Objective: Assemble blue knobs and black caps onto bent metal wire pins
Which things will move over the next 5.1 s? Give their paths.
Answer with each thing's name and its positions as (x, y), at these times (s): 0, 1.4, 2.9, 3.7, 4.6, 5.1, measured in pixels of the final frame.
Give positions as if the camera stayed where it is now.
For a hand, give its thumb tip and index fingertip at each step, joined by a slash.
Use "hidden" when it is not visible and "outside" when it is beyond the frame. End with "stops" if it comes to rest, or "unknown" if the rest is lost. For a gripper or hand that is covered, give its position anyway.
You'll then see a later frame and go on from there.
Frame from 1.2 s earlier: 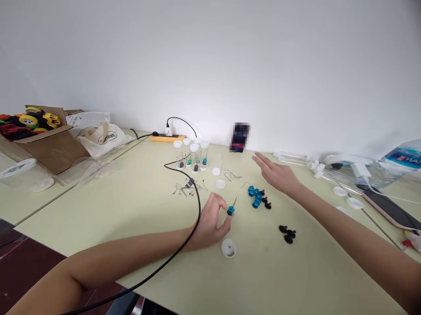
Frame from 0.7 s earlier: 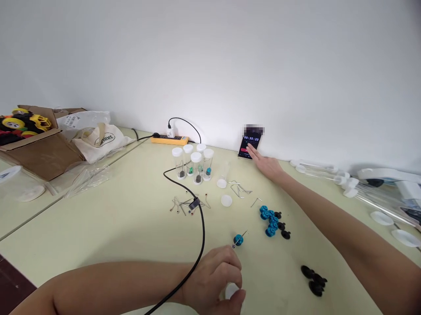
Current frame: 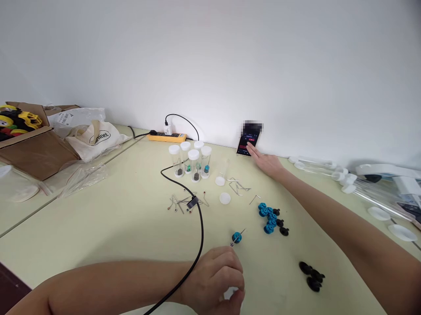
left hand: (242, 293)/(245, 295) outside outside outside outside outside
right hand: (264, 158)/(247, 147) outside unknown

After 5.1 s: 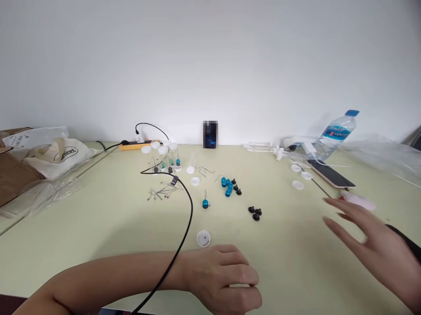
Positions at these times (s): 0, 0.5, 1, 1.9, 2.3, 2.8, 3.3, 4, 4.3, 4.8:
blue knob assembly with black base and wire: (205, 203) (205, 203) (205, 203) (207, 205) (209, 206) (208, 206) (208, 206) (207, 201) (205, 194) (201, 192)
left hand: (245, 303)/(252, 304) (199, 204)/(197, 188) (209, 204)/(209, 188) (206, 206)/(212, 203) (207, 207)/(213, 204) (207, 209)/(213, 204) (207, 209)/(213, 203) (209, 202)/(212, 201) (207, 196)/(208, 194) (203, 194)/(201, 189)
right hand: (311, 214)/(308, 197) (225, 150)/(227, 153) (212, 140)/(218, 141) (215, 139)/(216, 133) (210, 141)/(210, 130) (211, 141)/(211, 131) (215, 139)/(216, 130) (216, 134)/(224, 130) (223, 140)/(227, 135) (217, 195)/(215, 189)

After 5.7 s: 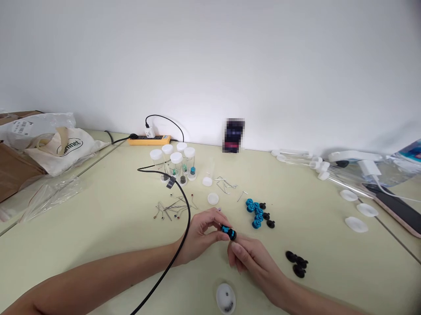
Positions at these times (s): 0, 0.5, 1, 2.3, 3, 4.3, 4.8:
blue knob assembly with black base and wire: (228, 232) (228, 241) (229, 240) (229, 221) (234, 234) (230, 232) (223, 239)
clear plastic tube with white base: (209, 171) (209, 171) (213, 172) (242, 200) (236, 228) (237, 225) (235, 230)
left hand: (230, 235)/(231, 229) (234, 247)/(239, 245) (234, 251)/(234, 241) (234, 227)/(241, 224) (237, 244)/(241, 221) (231, 243)/(244, 214) (232, 246)/(242, 221)
right hand: (235, 242)/(236, 266) (235, 169)/(234, 170) (207, 163)/(213, 155) (261, 192)/(247, 188) (245, 214)/(243, 224) (257, 212)/(256, 215) unknown

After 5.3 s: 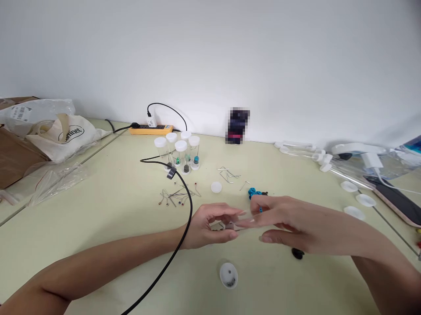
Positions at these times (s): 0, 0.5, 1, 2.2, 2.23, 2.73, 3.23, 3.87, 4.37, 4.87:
blue knob assembly with black base and wire: (224, 226) (223, 228) hidden hidden hidden (208, 184) (201, 172) stops
clear plastic tube with white base: (232, 222) (229, 213) (218, 203) (223, 200) (223, 200) (211, 172) (201, 162) stops
white tube lid: (216, 186) (216, 186) (224, 184) (236, 194) (235, 192) (218, 156) (200, 149) stops
left hand: (237, 238)/(247, 215) (234, 226)/(236, 203) (223, 207)/(228, 192) (227, 207)/(232, 188) (227, 206)/(232, 187) (98, 197)/(136, 181) (88, 190)/(106, 185) (250, 231)/(250, 233) (225, 225)/(231, 228) (242, 215)/(238, 217)

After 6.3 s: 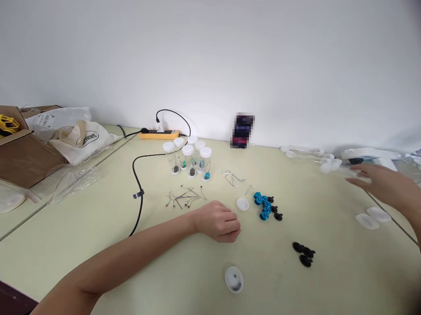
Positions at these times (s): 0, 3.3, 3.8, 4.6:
clear plastic tube with white base: (341, 170) (224, 181) stops
bent metal pin: hidden (248, 182) (261, 210) (247, 223)
left hand: (238, 227)/(228, 229) (184, 185)/(185, 192) (189, 187)/(190, 193) (228, 225)/(228, 222)
right hand: (347, 178)/(348, 173) (258, 181)/(263, 187) (265, 211)/(268, 213) (251, 231)/(248, 231)

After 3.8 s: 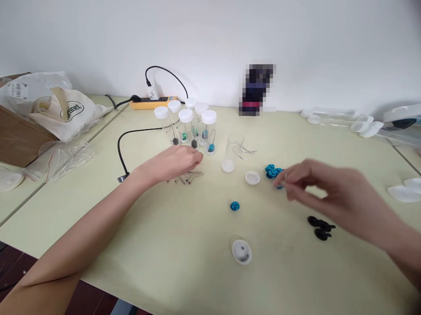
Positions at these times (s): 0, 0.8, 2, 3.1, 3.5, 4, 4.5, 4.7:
bent metal pin: (280, 186) (259, 199) (258, 224) (248, 247) stops
white cap holding tiny parts: (241, 252) (241, 252) (241, 252) (242, 244) stops
left hand: (191, 161)/(192, 168) (238, 202)/(238, 199) (237, 217)/(239, 195) (247, 252)/(249, 242) stops
right hand: (285, 187)/(288, 188) (264, 206)/(260, 207) (267, 219)/(263, 223) (263, 246)/(258, 256) stops

